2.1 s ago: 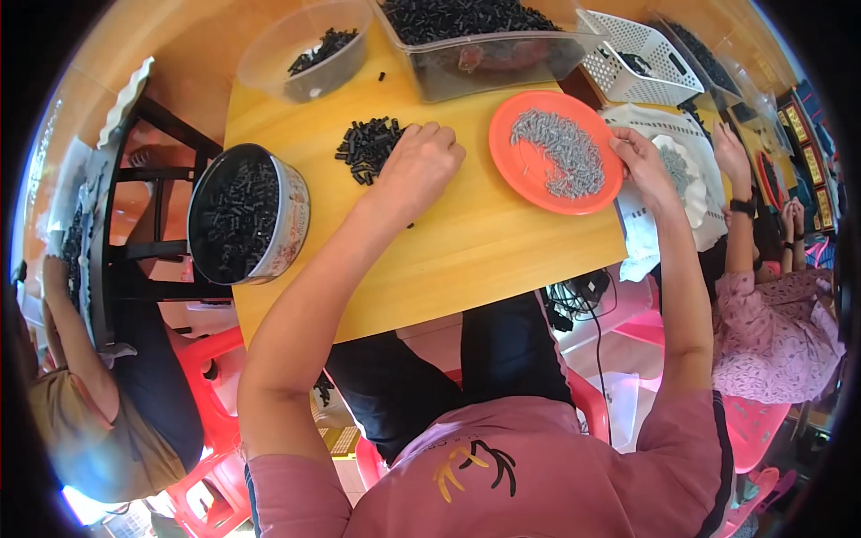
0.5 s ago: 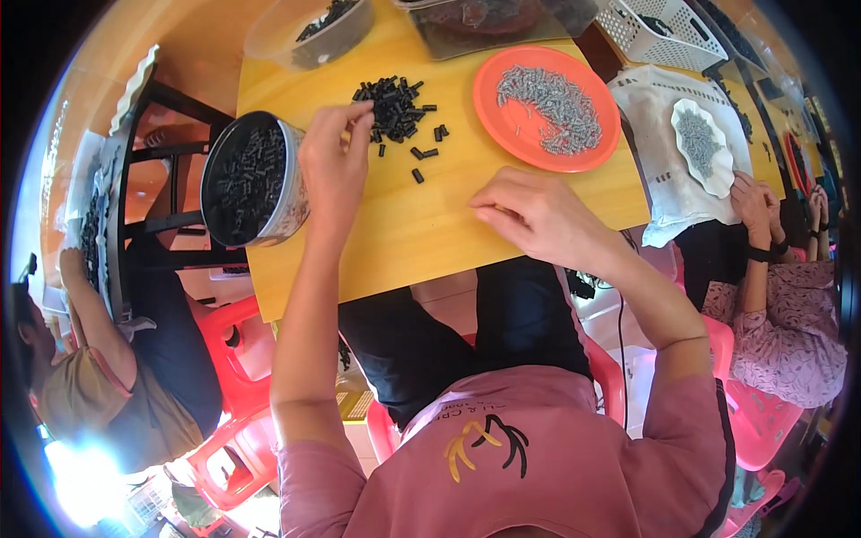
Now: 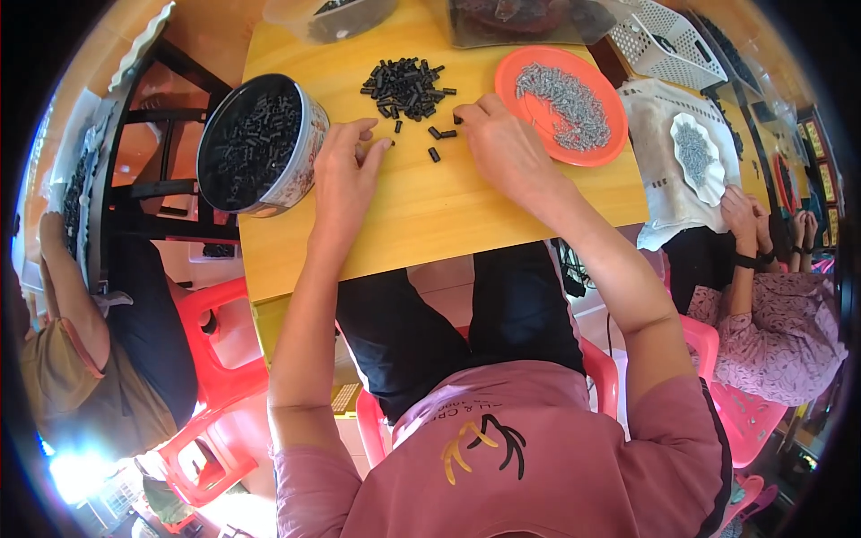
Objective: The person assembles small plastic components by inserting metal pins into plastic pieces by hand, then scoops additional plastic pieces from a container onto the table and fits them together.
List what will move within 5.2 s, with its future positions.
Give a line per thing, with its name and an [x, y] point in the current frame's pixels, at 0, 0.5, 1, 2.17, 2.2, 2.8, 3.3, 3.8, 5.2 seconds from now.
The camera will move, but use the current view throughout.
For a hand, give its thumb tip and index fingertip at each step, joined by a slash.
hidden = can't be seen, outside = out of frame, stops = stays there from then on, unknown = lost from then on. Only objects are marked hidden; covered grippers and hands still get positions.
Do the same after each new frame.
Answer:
black plastic sleeve: [448, 134] [448, 134] [448, 134] [454, 134] [452, 135] [430, 176] [408, 191] [409, 197] [435, 179]
left hand: [381, 143]/[372, 127] [382, 148]/[384, 150] [401, 166]/[399, 166] [397, 159]/[399, 149] [400, 158]/[402, 147] [426, 190]/[420, 173] [410, 201]/[406, 185] [407, 206]/[404, 191] [431, 190]/[430, 175]
right hand: [483, 135]/[470, 115] [481, 146]/[476, 135] [477, 119]/[474, 102] [461, 142]/[457, 133] [459, 144]/[454, 136] [443, 185]/[436, 172] [481, 135]/[480, 123] [567, 108]/[564, 100] [464, 180]/[452, 152]

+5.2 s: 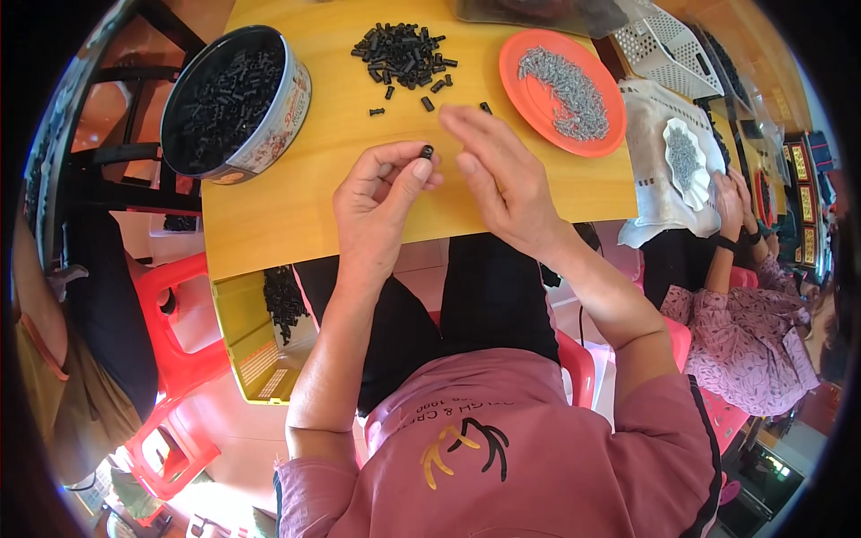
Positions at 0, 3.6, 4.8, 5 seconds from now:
right hand: [459, 155]/[449, 124] [461, 98]/[471, 93] [452, 92]/[448, 78] [448, 95]/[446, 82]

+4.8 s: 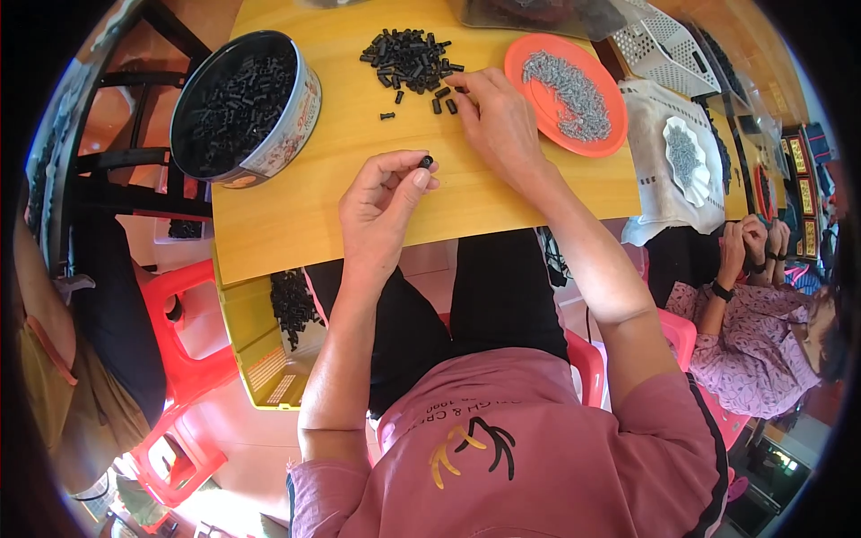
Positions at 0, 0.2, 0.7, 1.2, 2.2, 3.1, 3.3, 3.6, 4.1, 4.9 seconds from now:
black plastic sleeve: [425, 163] [425, 163] [425, 163] [426, 163] [443, 160] [449, 166] [452, 167] [468, 180] [482, 232] hidden
thin black plastic plunger: [460, 90] [458, 93] [465, 106] [467, 105] [452, 157] [459, 163] [465, 159] [479, 178] hidden hidden
left hand: [423, 176]/[423, 155] [423, 175]/[423, 156] [425, 175]/[425, 155] [424, 175]/[424, 156] [441, 172]/[439, 155] [454, 175]/[449, 158] [449, 178]/[444, 161] [466, 193]/[461, 172] [472, 239]/[479, 216] [270, 316]/[256, 301]
right hand: [459, 97]/[455, 83] [455, 100]/[453, 87] [464, 113]/[461, 102] [464, 112]/[459, 99] [464, 157]/[447, 144] [474, 157]/[458, 151] [499, 141]/[469, 146] [493, 163]/[468, 196] [499, 222]/[474, 226] [449, 113]/[463, 107]

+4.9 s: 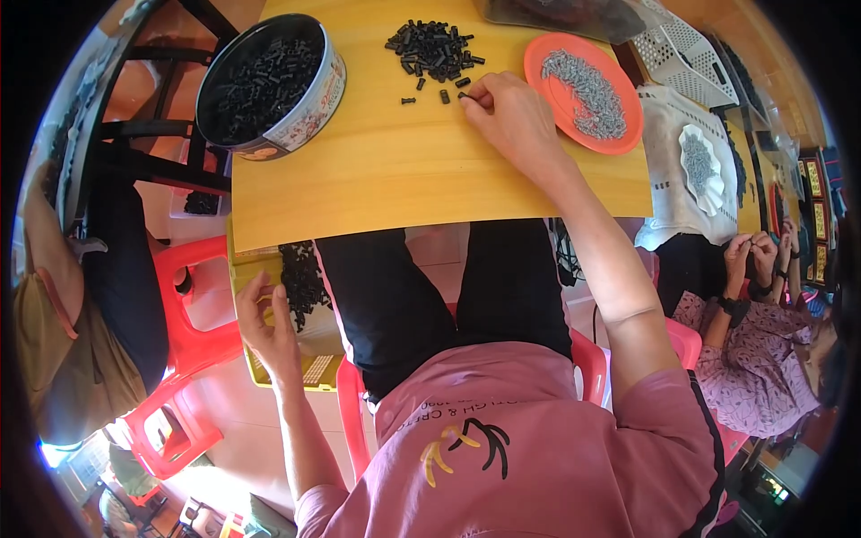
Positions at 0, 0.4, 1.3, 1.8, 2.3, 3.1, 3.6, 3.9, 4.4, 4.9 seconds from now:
black plastic sleeve: [463, 95] [472, 114] [482, 132] [505, 125] stops
black plastic sleeve: [444, 97] [444, 97] [444, 97] [444, 97] [545, 115] [553, 122] [553, 122] [547, 117] [488, 106] [514, 136]
left hand: [278, 288]/[266, 271] [418, 169]/[419, 150] [484, 160]/[490, 136] [482, 157]/[477, 151] [508, 137]/[507, 118] [538, 149]/[530, 106] [557, 138]/[542, 119] [548, 124]/[539, 112] [480, 111]/[482, 102] [489, 132]/[506, 125]
right hand: [469, 103]/[483, 99] [481, 123]/[478, 116] [499, 141]/[489, 142] [517, 151]/[506, 144] [557, 141]/[551, 126] [588, 142]/[606, 137] [587, 140]/[604, 134] [586, 139]/[603, 134] [579, 146]/[587, 136] [566, 151]/[566, 139]

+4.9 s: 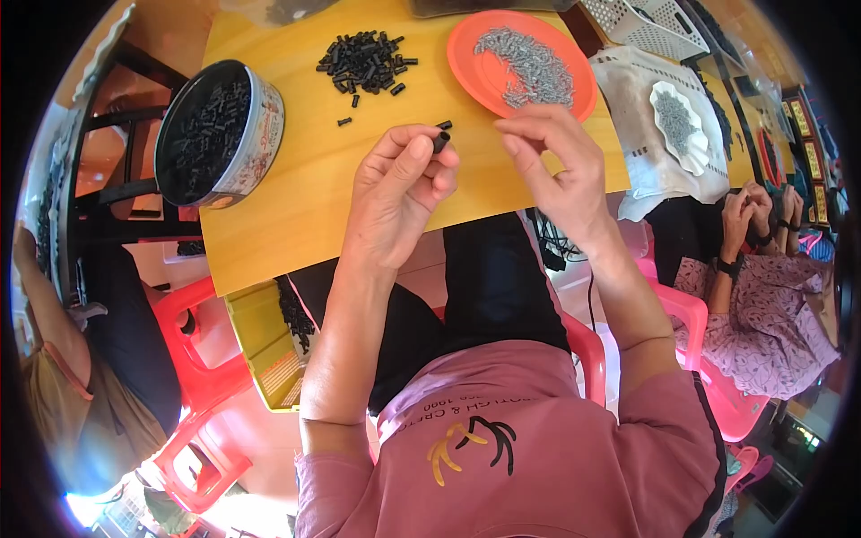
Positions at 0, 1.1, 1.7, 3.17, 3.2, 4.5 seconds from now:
black plastic sleeve: [440, 141] [424, 143] [433, 140] [346, 177] [350, 176] [403, 168]
thin black plastic plunger: [344, 121] [344, 121] [344, 121] [356, 139] [358, 148] [429, 157]
left hand: [415, 142]/[435, 130] [409, 152]/[418, 133] [420, 151]/[429, 131] [342, 191]/[346, 165] [345, 190]/[349, 164] [407, 185]/[395, 157]
right hand: [510, 141]/[506, 127] [511, 72]/[510, 66] [456, 105]/[448, 108] [349, 138]/[340, 130] [352, 144]/[341, 138] [451, 133]/[414, 143]

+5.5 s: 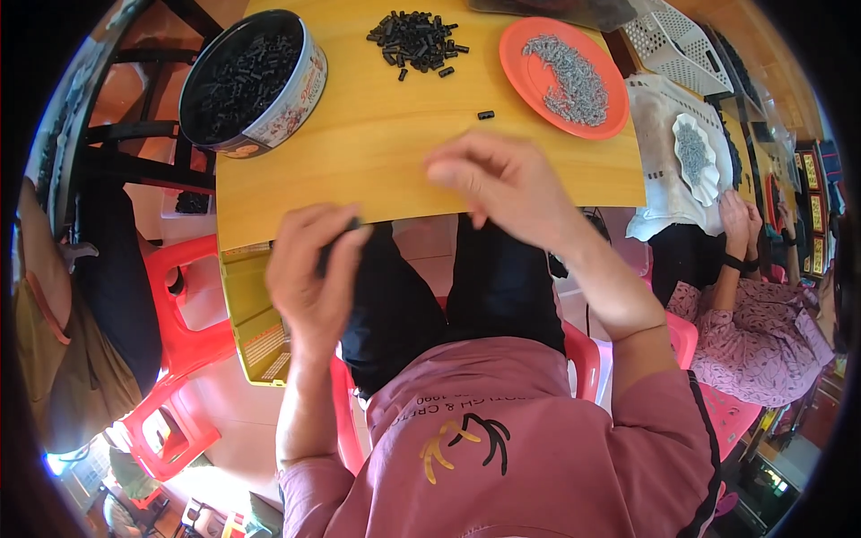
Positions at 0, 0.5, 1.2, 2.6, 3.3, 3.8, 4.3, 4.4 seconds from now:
black plastic sleeve: [486, 114] [471, 121] [492, 158] [461, 128] stops
left hand: [357, 231]/[350, 209] [284, 271]/[280, 255] [471, 171]/[482, 146] [455, 137]/[456, 119] stops
right hand: [452, 163]/[448, 162] [483, 136]/[478, 118] [505, 169]/[484, 148] [548, 65]/[549, 57] [547, 74]/[544, 64] [548, 59]/[541, 51] [537, 69]/[538, 61] [535, 66]/[537, 59]

